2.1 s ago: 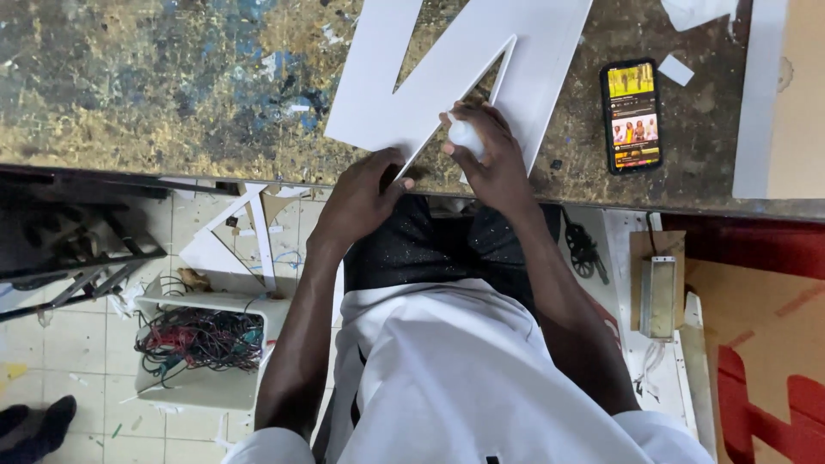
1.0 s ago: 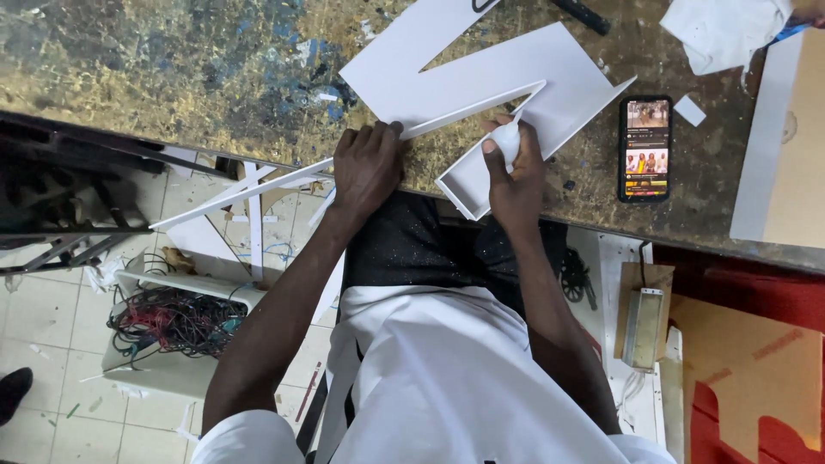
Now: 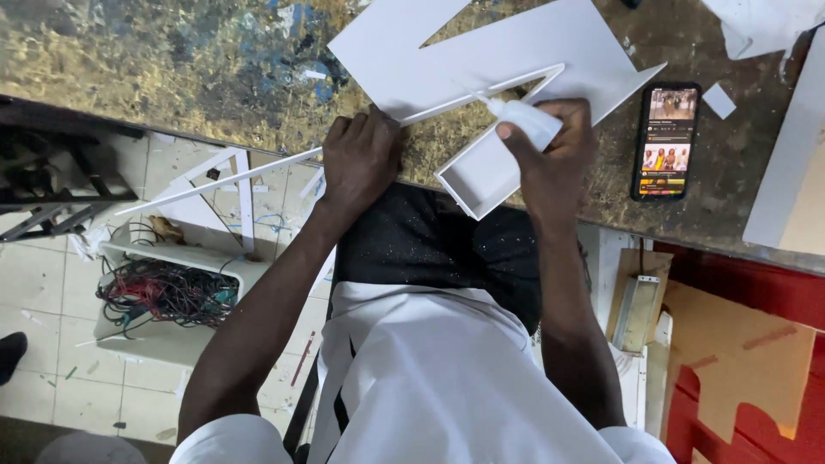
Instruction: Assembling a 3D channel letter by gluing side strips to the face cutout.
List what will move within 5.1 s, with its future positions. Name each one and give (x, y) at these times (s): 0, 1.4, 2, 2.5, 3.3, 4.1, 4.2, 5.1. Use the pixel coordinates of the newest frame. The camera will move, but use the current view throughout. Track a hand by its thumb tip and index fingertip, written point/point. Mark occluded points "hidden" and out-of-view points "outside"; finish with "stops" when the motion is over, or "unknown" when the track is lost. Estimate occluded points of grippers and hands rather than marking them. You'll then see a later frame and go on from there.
long white side strip: (335, 147) (356, 131) (360, 131) (359, 130) (357, 133) (351, 140) (349, 141) (342, 148)
small white glue bottle: (526, 122) outside outside outside outside (606, 117) (613, 118) (774, 179)
right hand: (508, 125)/(541, 106) (386, 44)/(408, 34) (400, 33)/(420, 24) (418, 25)/(439, 23) outside/(539, 9) (581, 131)/(603, 113) (591, 129)/(609, 121) (745, 172)/(757, 189)

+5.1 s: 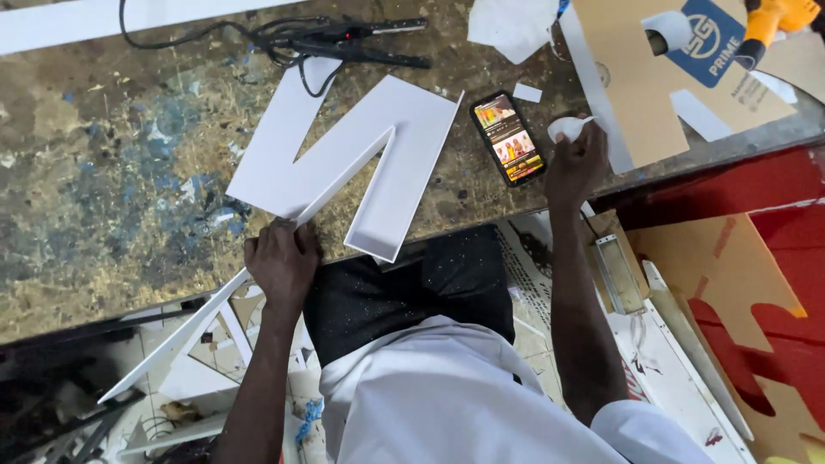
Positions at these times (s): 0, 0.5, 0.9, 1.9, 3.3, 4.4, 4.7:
white N-shaped channel letter: (346, 144) (346, 144) (340, 148) (339, 145) (316, 162) (299, 176) (297, 163)
long white side strip: (258, 262) (257, 262) (258, 263) (257, 259) (215, 268) (146, 254) (156, 200)
left hand: (306, 221)/(292, 229) (300, 222)/(290, 228) (303, 225)/(286, 224) (340, 200)/(328, 184) (340, 194)/(330, 181) (312, 225)/(307, 222) (299, 208)/(302, 202)
right hand: (562, 132)/(575, 138) (446, 176)/(444, 153) (356, 197)/(341, 174) (357, 194)/(343, 167) (353, 198)/(334, 175) (354, 250)/(359, 244) (334, 239)/(336, 234)

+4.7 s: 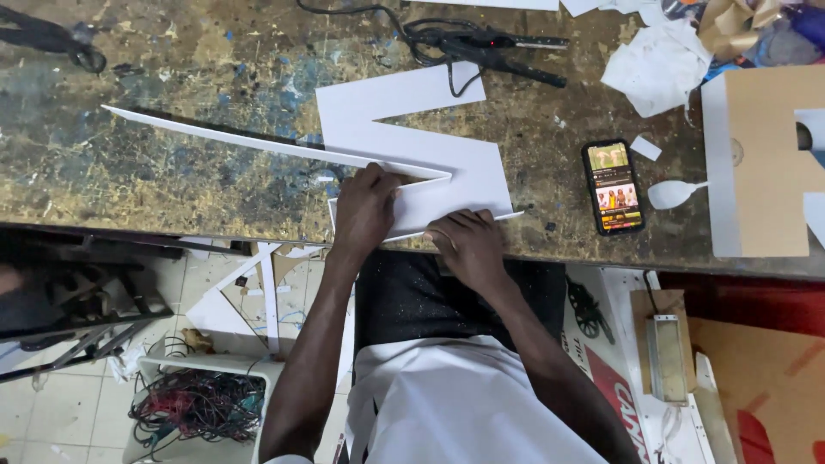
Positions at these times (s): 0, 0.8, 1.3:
white N-shaped channel letter: (410, 150) (378, 132) (392, 130)
left hand: (396, 191)/(400, 187) (410, 201)/(402, 176) (480, 201)/(472, 162)
right hand: (424, 230)/(425, 226) (411, 193)/(401, 163) (540, 173)/(507, 144)

